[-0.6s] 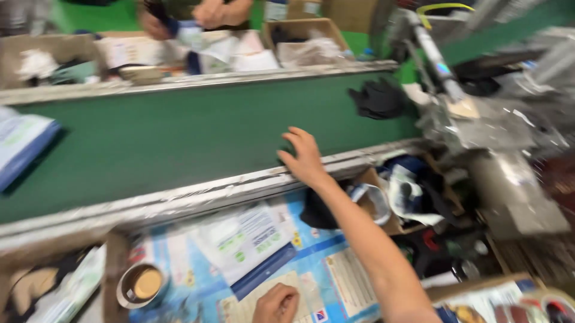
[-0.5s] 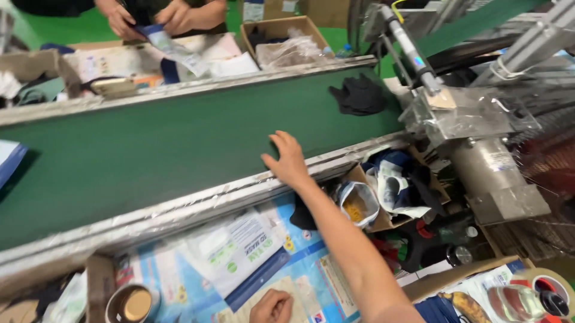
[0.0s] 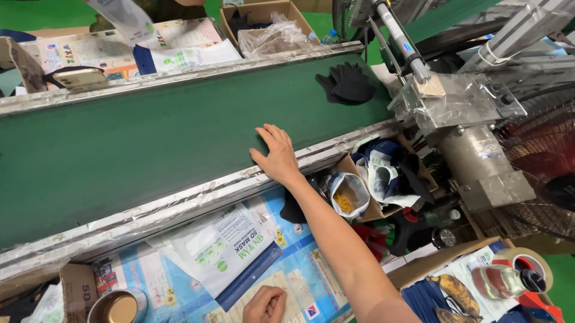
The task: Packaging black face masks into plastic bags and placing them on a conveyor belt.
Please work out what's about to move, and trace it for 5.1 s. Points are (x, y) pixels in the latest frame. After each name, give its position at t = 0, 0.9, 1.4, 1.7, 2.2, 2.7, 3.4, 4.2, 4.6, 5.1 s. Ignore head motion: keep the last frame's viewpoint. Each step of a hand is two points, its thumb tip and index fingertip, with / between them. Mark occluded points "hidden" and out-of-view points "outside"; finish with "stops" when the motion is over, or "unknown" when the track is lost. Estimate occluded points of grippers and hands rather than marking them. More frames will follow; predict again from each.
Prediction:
stack of black face masks: (347, 84) (347, 84) (279, 86) (243, 234) (295, 306) outside outside (285, 263) (300, 277) hidden
white and blue plastic mask bag: (234, 253) (234, 253) (234, 253) (234, 253) (234, 253) (234, 253) (234, 253) (235, 251) (240, 255) (263, 284)
left hand: (282, 297)/(281, 295) (283, 293)/(281, 292) (285, 292)/(283, 292) (250, 283)/(239, 254) outside/(244, 295) outside/(260, 319) outside (256, 281)/(253, 277) (262, 284)/(257, 282) (292, 312)/(283, 304)
right hand: (253, 151)/(259, 128) (245, 148)/(248, 118) (285, 102)/(285, 88) (277, 228)/(266, 202) (306, 315)/(284, 283) outside/(272, 293) outside/(275, 307) (279, 284)/(274, 271) (291, 312)/(283, 297) (291, 297)/(285, 275)

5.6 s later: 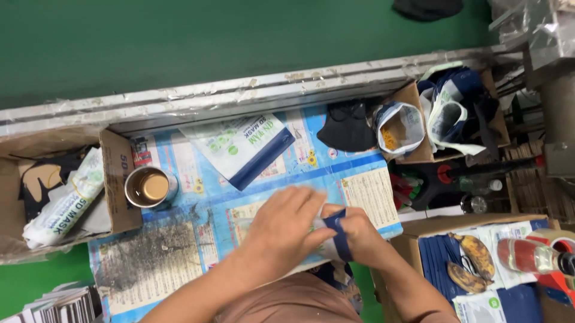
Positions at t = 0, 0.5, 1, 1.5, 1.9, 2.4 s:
left hand: (328, 231)/(323, 193) (324, 222)/(323, 215) (320, 212)/(314, 207) (324, 222)/(321, 217) (321, 220)/(316, 216) (318, 202)/(310, 200)
right hand: (323, 238)/(326, 235) (331, 222)/(331, 216) (336, 228)/(335, 221) (335, 229)/(336, 220) (345, 228)/(346, 224) (372, 226)/(372, 226)

